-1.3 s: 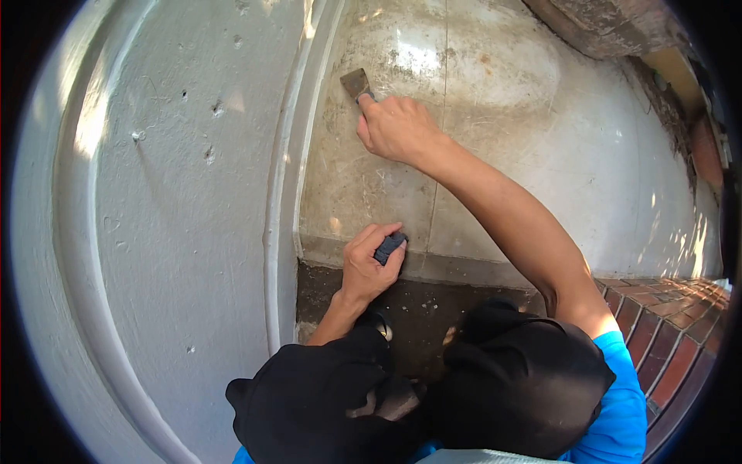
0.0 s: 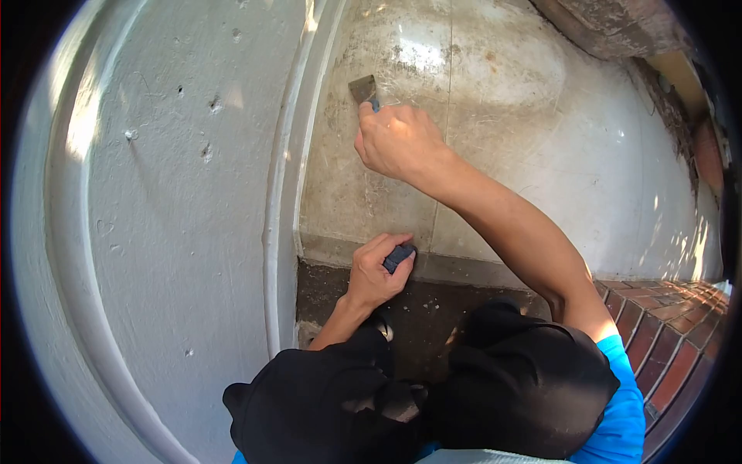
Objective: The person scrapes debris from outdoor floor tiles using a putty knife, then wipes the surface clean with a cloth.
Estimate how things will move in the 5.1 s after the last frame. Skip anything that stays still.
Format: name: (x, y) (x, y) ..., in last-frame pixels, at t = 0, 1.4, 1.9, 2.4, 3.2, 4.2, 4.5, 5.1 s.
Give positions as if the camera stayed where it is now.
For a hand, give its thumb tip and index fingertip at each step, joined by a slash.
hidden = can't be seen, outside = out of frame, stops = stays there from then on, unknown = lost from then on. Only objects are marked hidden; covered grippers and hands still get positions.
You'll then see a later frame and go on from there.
putty knife with blue-black handle: (369, 100) (373, 125) (359, 134) (362, 171) (369, 82) (453, 157) (459, 175) (414, 66)
dark blue cloth: (398, 256) (399, 259) (399, 262) (381, 264) (389, 262) (390, 258) (386, 257) (390, 251)
left hand: (408, 253)/(408, 236) (409, 256)/(409, 239) (409, 259)/(408, 241) (398, 257)/(397, 241) (401, 259)/(398, 240) (397, 242)/(390, 232) (390, 245)/(389, 232) (397, 242)/(395, 228)
right hand: (368, 134)/(381, 128) (377, 168)/(385, 141) (366, 174)/(374, 155) (365, 210)/(371, 188) (370, 118)/(379, 100) (454, 203)/(455, 168) (467, 215)/(468, 178) (423, 95)/(425, 82)

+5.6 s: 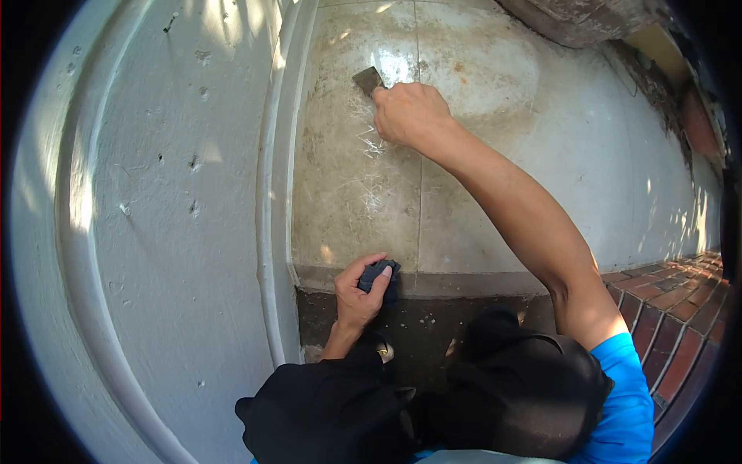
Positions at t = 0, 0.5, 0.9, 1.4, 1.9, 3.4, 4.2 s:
putty knife with blue-black handle: (374, 88) (385, 115) (352, 83) (345, 78) (341, 67) (478, 27) outside
dark blue cloth: (378, 278) (368, 283) (363, 289) (367, 286) (368, 285) (431, 4) (406, 16)
left hand: (384, 269)/(382, 256) (375, 274)/(371, 262) (370, 278)/(367, 266) (373, 274)/(370, 262) (374, 274)/(372, 263) outside (396, 3)/(402, 7)
right hand: (391, 115)/(395, 112) (403, 131)/(405, 127) (368, 108)/(370, 99) (362, 97)/(366, 95) (359, 84)/(360, 81) (488, 41)/(489, 37) outside

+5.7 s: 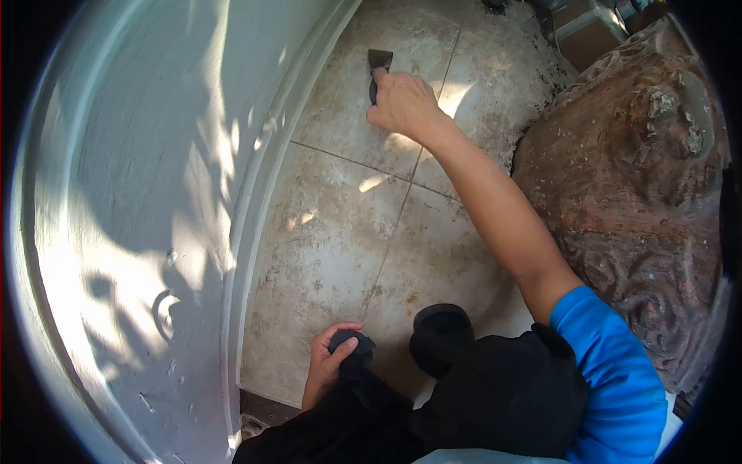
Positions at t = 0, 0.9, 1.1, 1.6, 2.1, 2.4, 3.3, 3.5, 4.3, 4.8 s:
putty knife with blue-black handle: (379, 68) (389, 35) (391, 27) (363, 80) (332, 106) (320, 210) (351, 76) (326, 153) (360, 105) (346, 139)
right hand: (382, 106)/(384, 84) (388, 63)/(392, 54) (390, 56)/(392, 46) (357, 130)/(364, 97) (331, 159)/(333, 115) (336, 256)/(328, 206) (350, 117)/(357, 91) (343, 200)/(337, 152) (354, 145)/(368, 119) (350, 173)/(359, 154)

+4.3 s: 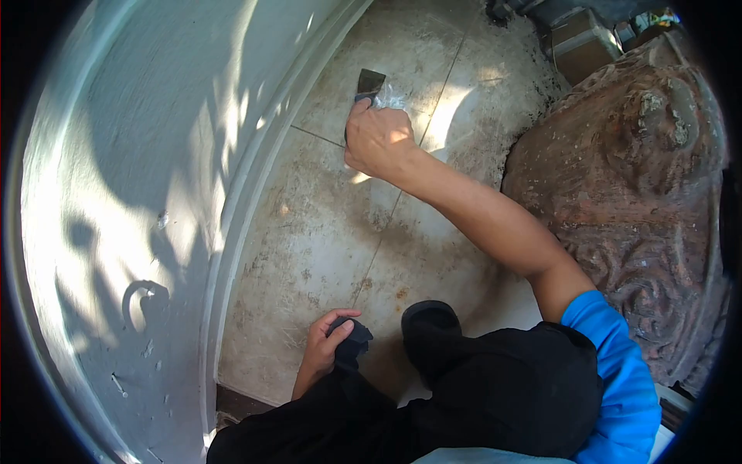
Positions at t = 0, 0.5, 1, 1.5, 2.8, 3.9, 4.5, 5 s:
putty knife with blue-black handle: (366, 95) (350, 126) (321, 182) (338, 240) (286, 184) (306, 165) (250, 257) (251, 309)
dark blue cloth: (351, 341) (353, 341) (343, 343) (345, 342) (343, 353) (343, 354) (333, 358) (299, 356)
left hand: (350, 323)/(359, 314) (351, 323)/(360, 314) (336, 320)/(343, 318) (343, 323)/(335, 304) (340, 331)/(339, 320) (334, 331)/(337, 327) (322, 336)/(325, 331) (298, 344)/(284, 335)
right hand: (358, 133)/(372, 110) (351, 159)/(361, 142) (343, 234)/(337, 192) (371, 271)/(349, 230) (287, 170)/(291, 152) (311, 147)/(320, 135) (248, 241)/(254, 225) (254, 299)/(259, 282)

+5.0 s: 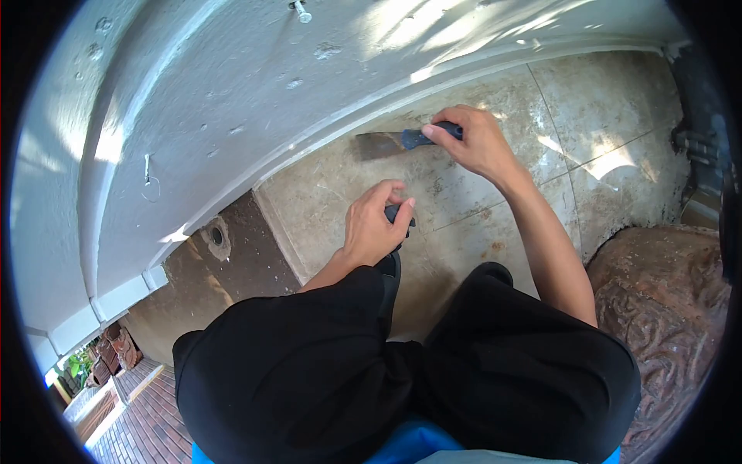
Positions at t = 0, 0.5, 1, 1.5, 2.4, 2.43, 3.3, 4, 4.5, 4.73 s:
putty knife with blue-black handle: (407, 139) (442, 147) (334, 201) (333, 170) (515, 163) (513, 167) (484, 204) (472, 214) stops
dark blue cloth: (398, 216) (367, 221) (339, 226) (343, 199) (396, 199) (395, 198) (296, 185) (292, 171) (329, 150) (391, 174)
left hand: (411, 204)/(403, 188) (434, 158)/(434, 140) (340, 214)/(335, 192) (343, 181)/(338, 163) (386, 192)/(393, 177) (384, 193)/(392, 177) (275, 180)/(268, 180) (277, 161)/(273, 160) (323, 138)/(317, 135) (378, 158)/(379, 150)
right hand: (427, 133)/(436, 128) (480, 168)/(489, 138) (488, 195)/(490, 167) (488, 213)/(487, 190) (525, 211)/(518, 188) (522, 214)/(515, 190) (487, 248)/(482, 222) (479, 256)/(473, 230) stops

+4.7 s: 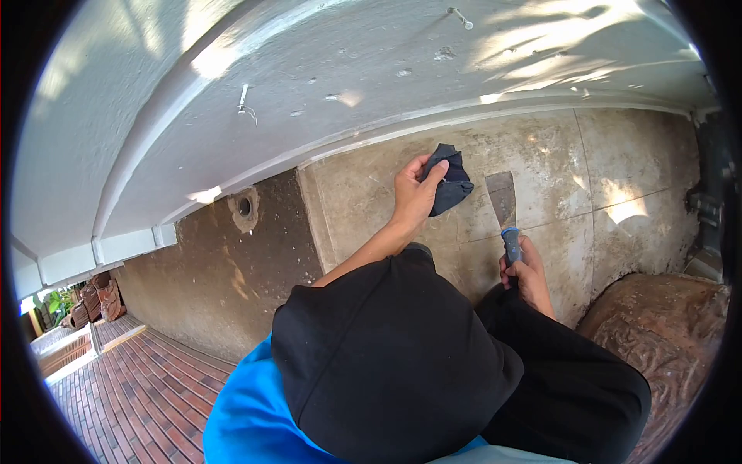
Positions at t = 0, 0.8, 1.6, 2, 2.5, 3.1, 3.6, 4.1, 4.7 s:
putty knife with blue-black handle: (509, 230) (508, 228) (506, 222) (562, 183) (550, 142) (508, 132) (479, 140) (470, 144) (467, 137)
dark blue cloth: (448, 180) (380, 154) (318, 173) (461, 237) (457, 243) (457, 227) (462, 230) (463, 219) (456, 200)
left hand: (441, 162)/(440, 156) (366, 142)/(364, 140) (304, 167)/(315, 157) (454, 220)/(467, 207) (476, 226)/(472, 223) (473, 211)/(474, 199) (479, 213)/(478, 203) (472, 197)/(475, 167) (466, 163)/(459, 134)
right hand: (509, 270)/(508, 245) (508, 268)/(507, 244) (508, 255)/(507, 240) (574, 194)/(576, 188) (561, 142)/(562, 140) (526, 131)/(529, 127) (502, 136)/(505, 131) (489, 143)/(493, 137) (484, 134)/(488, 130)

